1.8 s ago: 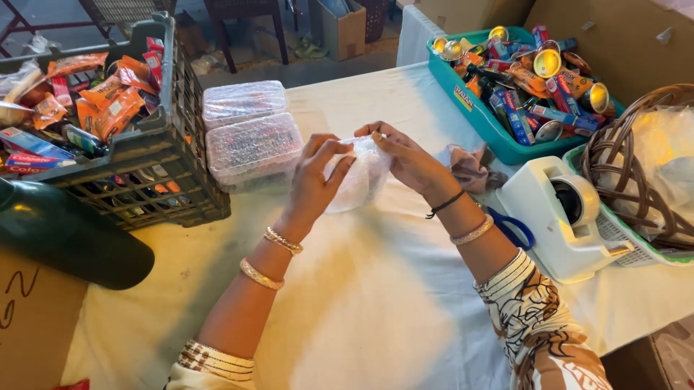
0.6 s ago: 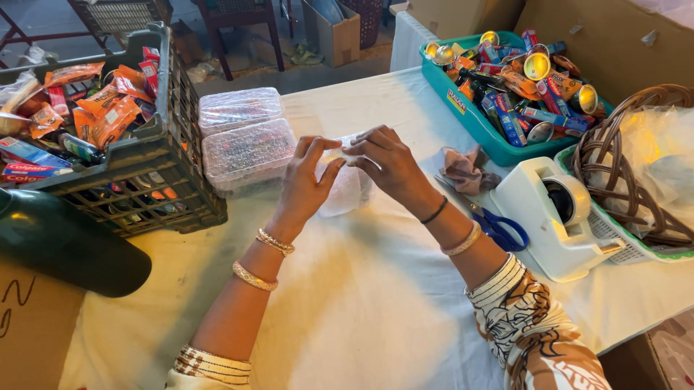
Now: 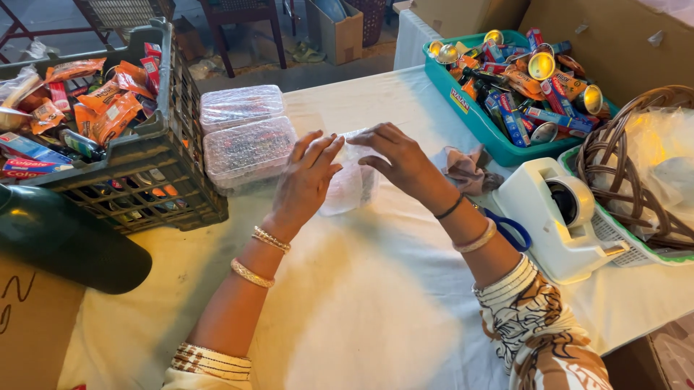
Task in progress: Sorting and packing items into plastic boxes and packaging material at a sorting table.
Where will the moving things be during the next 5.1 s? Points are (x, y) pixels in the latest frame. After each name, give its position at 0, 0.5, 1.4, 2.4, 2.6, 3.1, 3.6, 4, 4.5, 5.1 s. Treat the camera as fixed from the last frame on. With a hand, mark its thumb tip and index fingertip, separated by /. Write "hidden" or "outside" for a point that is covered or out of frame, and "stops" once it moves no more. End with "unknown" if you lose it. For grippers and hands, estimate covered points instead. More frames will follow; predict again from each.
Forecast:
left hand: (340, 167)/(341, 137) (341, 164)/(345, 144) (342, 152)/(331, 135) (343, 156)/(331, 147) (341, 155)/(331, 142) (347, 165)/(332, 141) stops
right hand: (360, 164)/(353, 140) (360, 161)/(353, 148) (357, 166)/(354, 153) (352, 156)/(365, 133) (352, 155)/(363, 133) (351, 164)/(352, 133) (351, 163)/(351, 136) (366, 149)/(354, 134) (366, 161)/(356, 138) (358, 165)/(357, 136)

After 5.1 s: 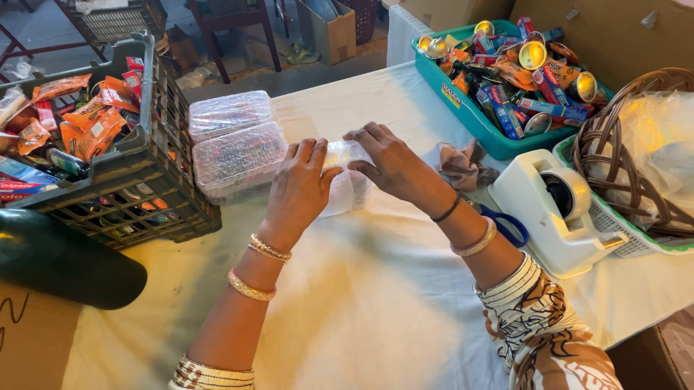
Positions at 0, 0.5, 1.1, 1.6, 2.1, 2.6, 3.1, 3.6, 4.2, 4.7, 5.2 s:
left hand: (340, 169)/(325, 141) (337, 166)/(324, 139) (292, 149)/(306, 146) (319, 164)/(311, 151) (330, 167)/(313, 142) (333, 165)/(314, 141) (332, 169)/(333, 134) (325, 166)/(328, 145) (338, 167)/(336, 144) stops
right hand: (349, 167)/(347, 138) (349, 167)/(346, 137) (335, 170)/(330, 139) (332, 172)/(328, 141) (335, 170)/(329, 137) (337, 167)/(333, 139) (340, 170)/(334, 139) (339, 173)/(332, 142) (347, 171)/(337, 132) (347, 171)/(340, 133) (434, 147)/(434, 122)

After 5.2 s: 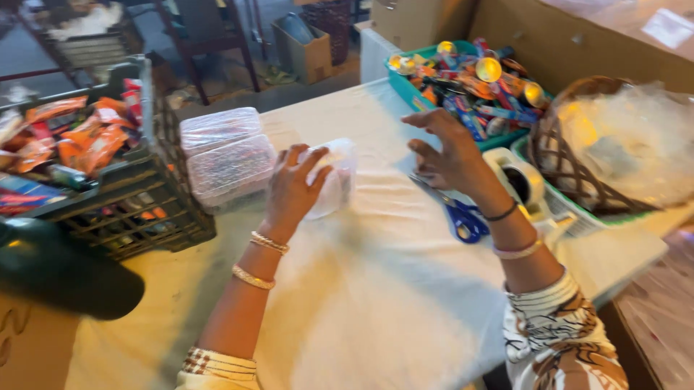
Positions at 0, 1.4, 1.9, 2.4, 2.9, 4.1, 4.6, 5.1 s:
strip of clear tape: hidden (563, 196) (574, 215) (566, 232) (412, 191) (346, 155) hidden hidden
right hand: (410, 144)/(409, 123) (577, 197)/(579, 198) (591, 222)/(598, 226) (574, 239)/(573, 239) (406, 204)/(413, 199) (340, 165)/(354, 152) (340, 172)/(333, 137) (339, 173)/(334, 145)

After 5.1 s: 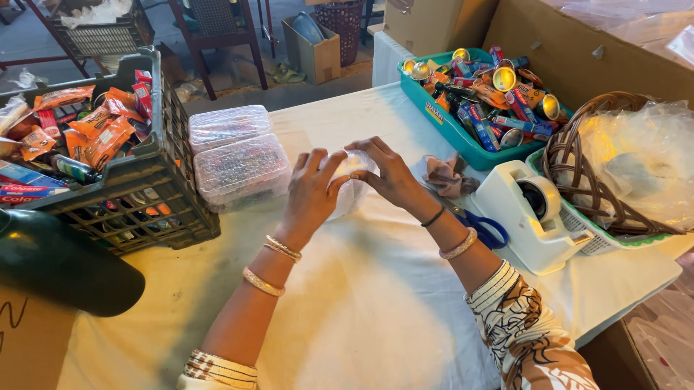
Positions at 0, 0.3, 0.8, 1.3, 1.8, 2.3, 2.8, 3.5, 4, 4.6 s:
bubble-wrapped clear plastic box: (345, 182) (343, 183) (344, 182) (358, 171) (347, 155) (348, 162) (349, 173) (338, 171) (346, 133) (236, 107)
left hand: (345, 176)/(345, 153) (345, 188)/(336, 148) (350, 181)/(332, 158) (368, 186)/(347, 160) (361, 183)/(331, 139) (320, 162)/(303, 129) (312, 179)/(302, 144) (309, 171)/(296, 153) (361, 211)/(357, 208) (371, 219)/(378, 207)
right hand: (351, 176)/(349, 147) (354, 181)/(347, 148) (362, 172)/(354, 147) (396, 137)/(374, 130) (379, 151)/(377, 119) (402, 133)/(379, 131) (397, 140)/(377, 141) (377, 149)/(369, 150) (392, 129)/(375, 125) (278, 88)/(282, 94)

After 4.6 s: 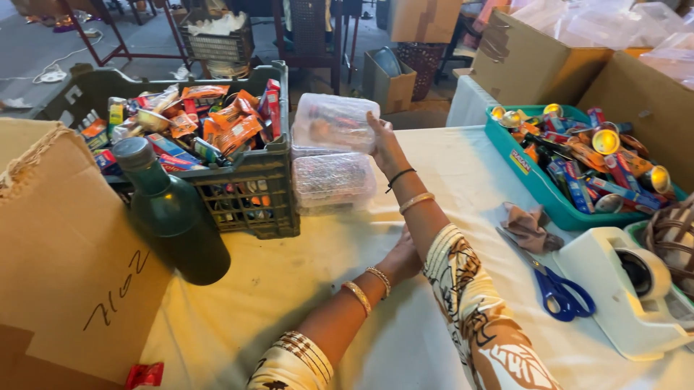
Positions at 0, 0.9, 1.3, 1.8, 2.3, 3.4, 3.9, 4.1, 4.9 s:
crumpled brown cloth: (529, 226) (529, 226) (529, 226) (529, 226) (529, 226) (529, 226) (501, 233) (499, 227) (472, 226)
small orange sachet: hidden hidden hidden hidden hidden (191, 102) (198, 109) (196, 104) (309, 185)
left hand: (432, 252)/(442, 242) (433, 253)/(438, 249) (431, 258)/(436, 242) (429, 280)/(435, 259) (244, 90)/(230, 89) (205, 103)/(189, 99) (213, 108)/(209, 102) (213, 105)/(206, 101) (387, 249)/(389, 235)
right hand: (372, 113)/(370, 118) (354, 132)/(367, 121) (400, 186)/(401, 176) (422, 214)/(420, 198) (417, 214)/(415, 199) (444, 207)/(449, 194) (487, 217)/(484, 209) (481, 208)/(478, 203) (430, 201)/(428, 196)

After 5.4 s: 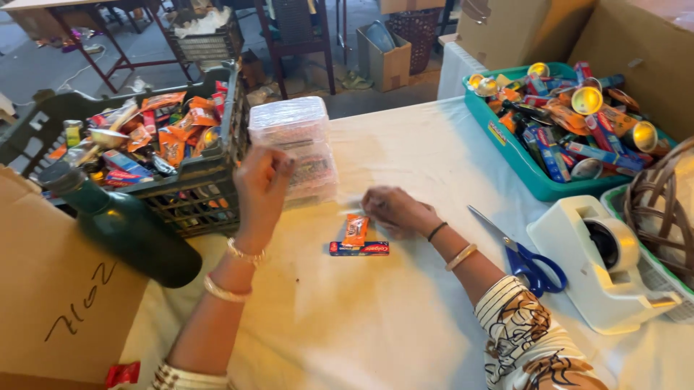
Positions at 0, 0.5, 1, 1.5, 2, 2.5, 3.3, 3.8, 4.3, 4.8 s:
small dark bottle with green cap: (163, 166) (163, 166) (163, 166) (163, 166) (163, 166) (163, 166) (163, 166) (161, 159) (160, 153) (159, 147)
left hand: (294, 156)/(285, 164) (168, 66)/(136, 64) (195, 162)/(203, 153) (208, 143)/(198, 149) (202, 142)/(208, 162) (193, 147)/(179, 161) (350, 258)/(331, 240) (161, 106)/(151, 105) (155, 171)/(152, 155) (136, 128)/(134, 128)

